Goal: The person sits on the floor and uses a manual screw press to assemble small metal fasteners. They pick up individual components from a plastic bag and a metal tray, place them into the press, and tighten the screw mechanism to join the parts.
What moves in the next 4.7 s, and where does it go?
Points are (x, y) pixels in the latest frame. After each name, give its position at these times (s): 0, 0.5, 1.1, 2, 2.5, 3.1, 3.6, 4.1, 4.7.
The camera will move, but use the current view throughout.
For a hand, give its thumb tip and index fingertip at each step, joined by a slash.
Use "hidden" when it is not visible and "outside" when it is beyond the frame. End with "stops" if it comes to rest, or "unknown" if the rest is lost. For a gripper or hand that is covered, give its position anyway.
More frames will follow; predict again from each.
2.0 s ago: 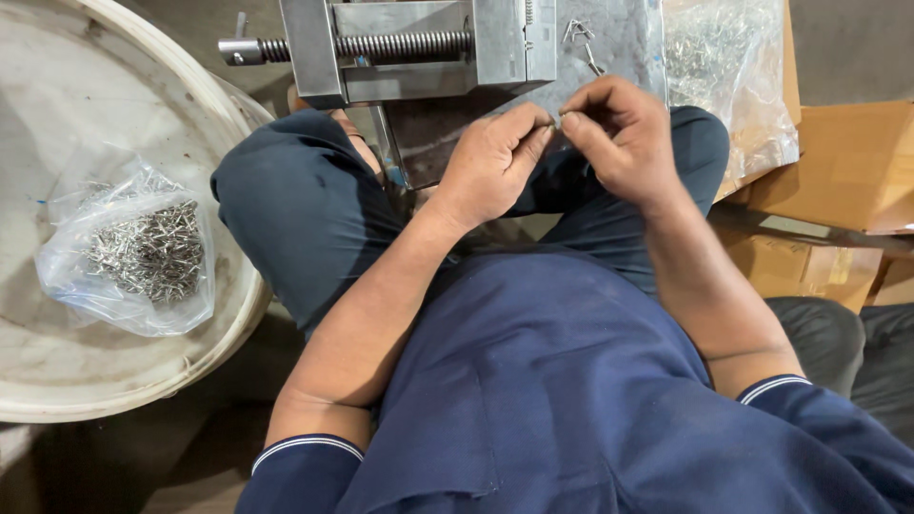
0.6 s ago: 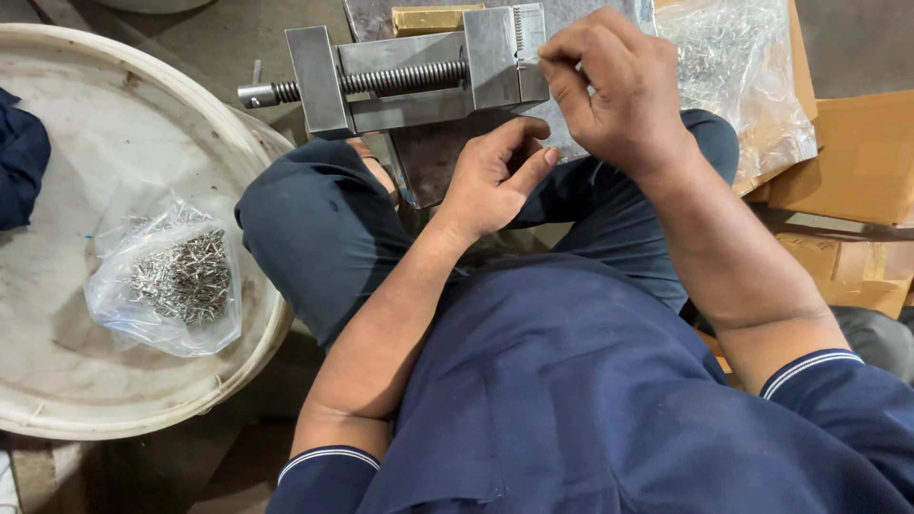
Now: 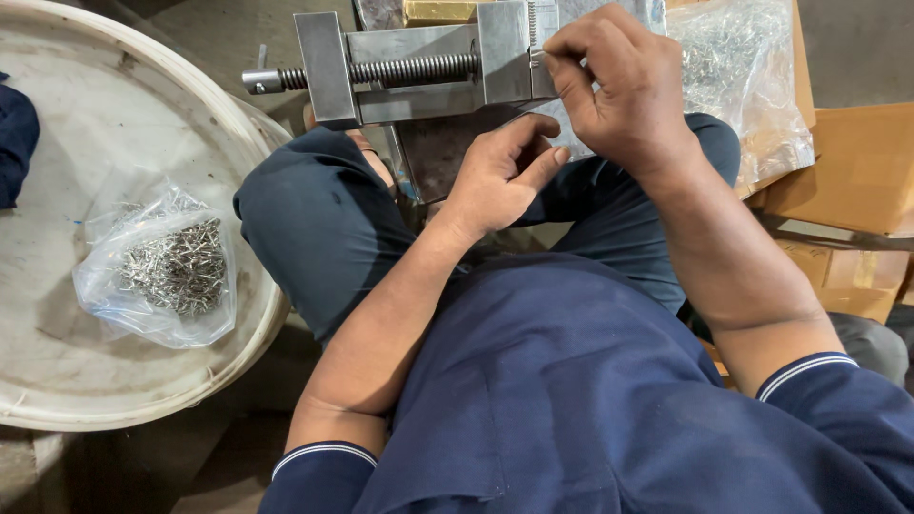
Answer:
small bent metal pin: hidden hidden (610, 76) (592, 95) (555, 137) (559, 122) (532, 66) hidden hidden
left hand: (566, 155)/(558, 136) (566, 156)/(561, 139) (567, 150)/(557, 134) (564, 145)/(555, 128) (551, 132)/(550, 140) (533, 124)/(545, 139) (542, 134)/(551, 144) (537, 140)/(546, 149) (547, 148)/(531, 139)
right hand: (557, 54)/(561, 56) (551, 61)/(550, 55) (625, 76)/(627, 67) (605, 102)/(612, 98) (559, 143)/(568, 139) (574, 121)/(578, 116) (550, 72)/(554, 70) (554, 129)/(557, 115) (558, 151)/(559, 145)

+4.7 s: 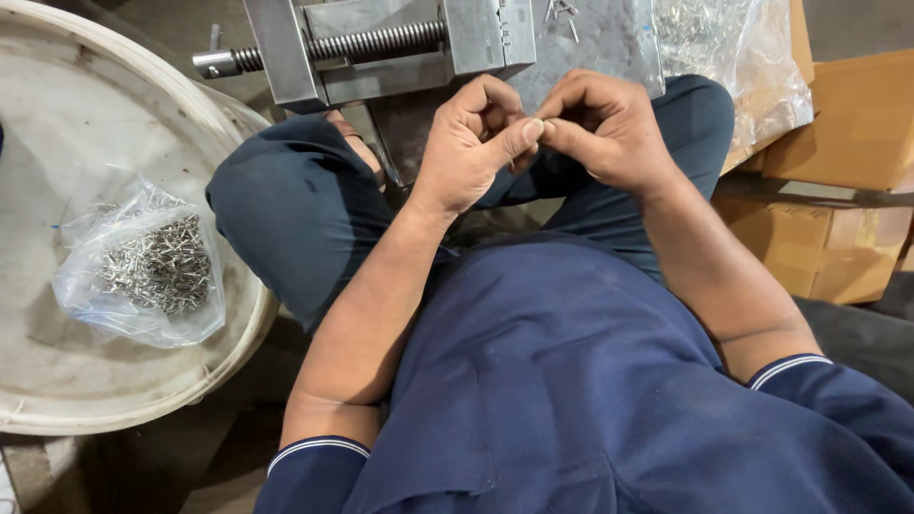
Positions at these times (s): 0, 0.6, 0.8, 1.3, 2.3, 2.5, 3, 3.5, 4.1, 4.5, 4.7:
small bent metal pin: (543, 123) (514, 42) (514, 42) hidden hidden hidden hidden hidden hidden hidden hidden
small bent metal pin: hidden hidden hidden hidden (554, 51) (552, 61) (546, 88) (540, 116) (498, 31) (500, 30) hidden
left hand: (533, 124)/(516, 116) (537, 121)/(531, 120) (538, 121)/(532, 118) (544, 130)/(536, 123) (544, 119)/(538, 114) (539, 134)/(540, 128) (504, 177)/(505, 175) (538, 128)/(539, 131) (534, 124)/(537, 114) stops
right hand: (546, 128)/(547, 121) (529, 40)/(536, 39) (537, 45)/(535, 39) (557, 35)/outside (573, 57)/(577, 47) (573, 59)/(583, 46) (500, 157)/(495, 147) (550, 118)/(554, 110) (518, 29)/(522, 30) (522, 33)/(521, 27) (542, 34)/(537, 20)

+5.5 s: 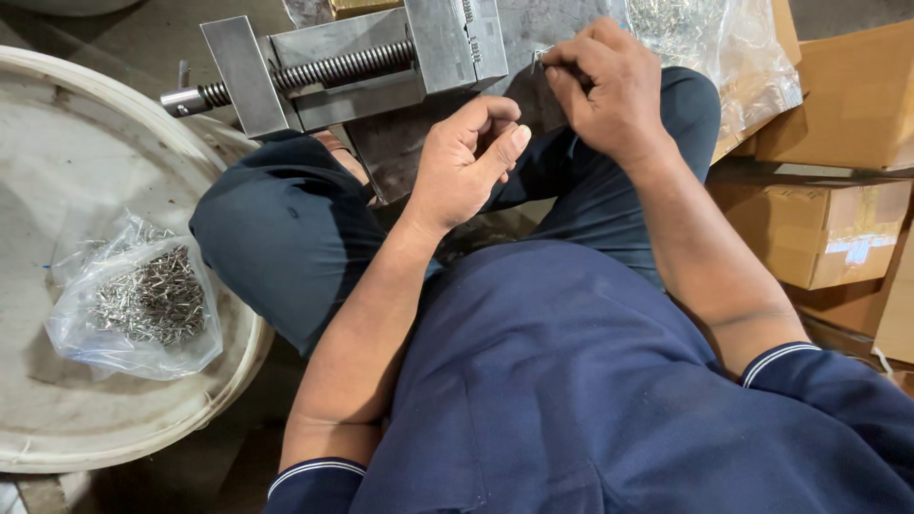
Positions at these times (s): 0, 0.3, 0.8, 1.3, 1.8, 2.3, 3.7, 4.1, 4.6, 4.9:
small bent metal pin: (538, 57) (535, 59) (528, 110) (520, 125) (486, 42) (477, 51) hidden hidden hidden hidden
left hand: (523, 134)/(522, 121) (522, 134)/(521, 123) (517, 125)/(522, 109) (512, 128)/(514, 149) (519, 137)/(520, 130) stops
right hand: (555, 71)/(554, 63) (548, 71)/(553, 64) (547, 101)/(545, 107) (528, 128)/(531, 120) (503, 40)/(508, 36) (520, 46)/(517, 38) (527, 79)/(544, 38) (525, 78)/(545, 47) (526, 75)/(550, 50) (539, 62)/(549, 50)

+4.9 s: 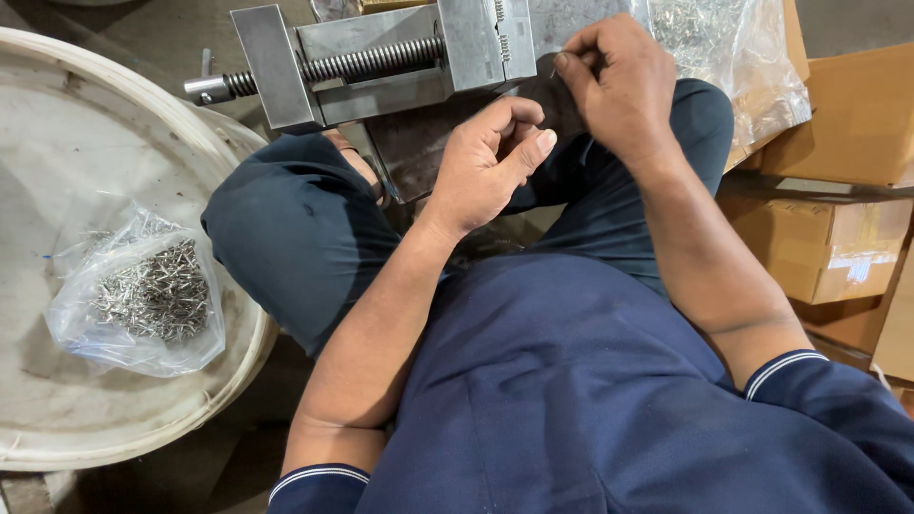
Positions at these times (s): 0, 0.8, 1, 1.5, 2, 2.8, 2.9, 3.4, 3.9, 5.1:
small bent metal pin: (554, 69) (549, 119) (554, 43) (508, 33) hidden hidden hidden hidden hidden hidden
small bent metal pin: hidden hidden hidden hidden (569, 52) (573, 52) (572, 57) (548, 100) (547, 126) (540, 112)
left hand: (549, 138)/(544, 128) (543, 135)/(545, 137) (548, 138)/(545, 122) (554, 141)/(549, 122) (548, 136)/(546, 116) (556, 136)/(553, 121) (555, 138)/(552, 118) (544, 116)/(547, 117) (549, 136)/(533, 155) (533, 123)/(531, 139)
right hand: (566, 62)/(577, 49) (555, 113)/(565, 104) (559, 48)/(573, 48) (522, 33)/(531, 28) (607, 25)/(613, 16) (579, 58)/(584, 51) (576, 58)/(583, 49) (563, 96)/(560, 98) (560, 123)/(561, 118) (552, 100)/(557, 96)

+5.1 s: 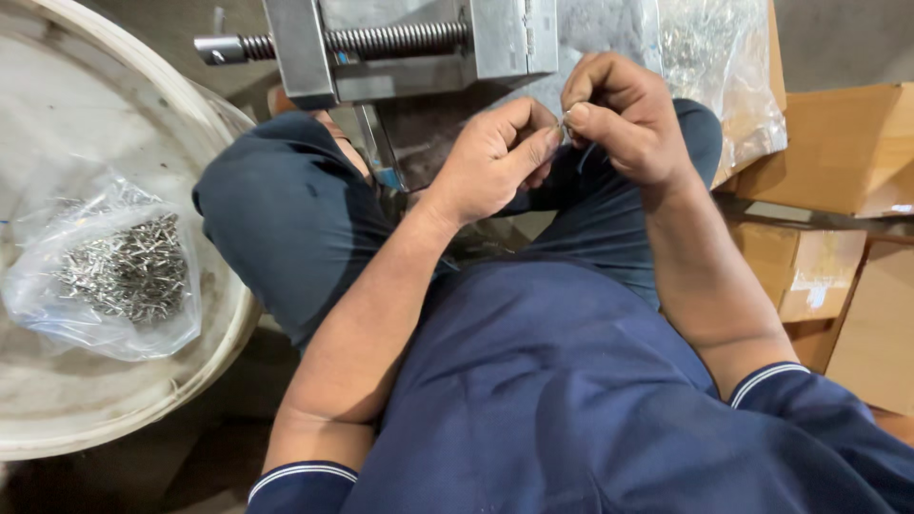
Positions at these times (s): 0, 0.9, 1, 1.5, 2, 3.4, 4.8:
small bent metal pin: (564, 123) (535, 22) (535, 26) (539, 34) (537, 32) hidden hidden
small bent metal pin: hidden hidden hidden hidden hidden (551, 65) (532, 82)
left hand: (556, 133)/(550, 149) (562, 142)/(554, 157) (563, 142)/(552, 157) (561, 140)/(555, 154) (564, 142)/(554, 157) (568, 134)/(565, 142) (555, 158)/(548, 160)
right hand: (578, 112)/(581, 109) (547, 22)/(563, 20) (543, 27)/(564, 25) (554, 27)/(569, 29) (547, 31)/(563, 24) (570, 63)/(574, 60) (557, 84)/(554, 72)

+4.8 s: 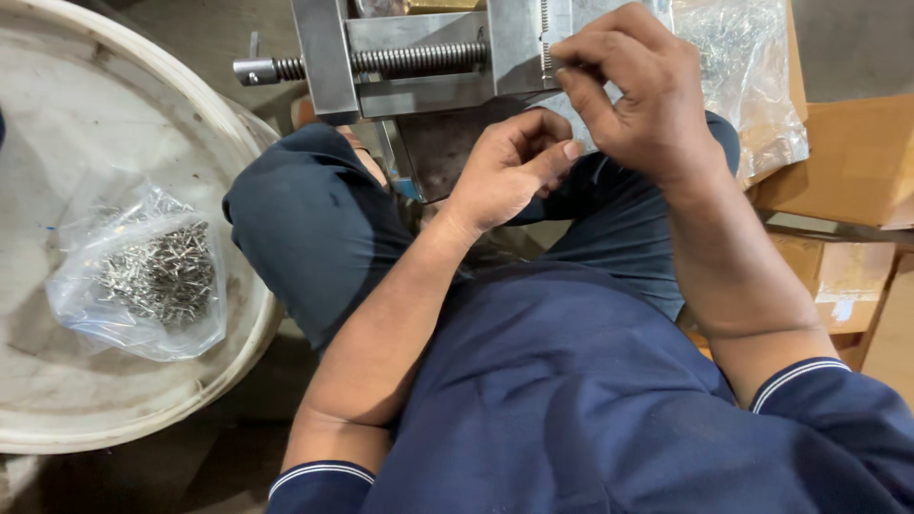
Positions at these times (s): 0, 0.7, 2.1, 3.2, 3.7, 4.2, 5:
small bunch of metal pins: hidden hidden hidden (760, 79) (517, 72) (495, 46) (495, 46)
left hand: (576, 149)/(571, 152) (517, 206)/(506, 200) (487, 227)/(476, 205) (508, 229)/(497, 210) (482, 165)/(476, 151) (482, 106)/(477, 102) (495, 106)/(475, 141)
right hand: (577, 74)/(573, 62) (827, 150)/(839, 139) (730, 122)/(735, 117) (720, 77)/(729, 66) (542, 24)/(540, 16) (547, 14)/(544, 7) (493, 129)/(494, 82)

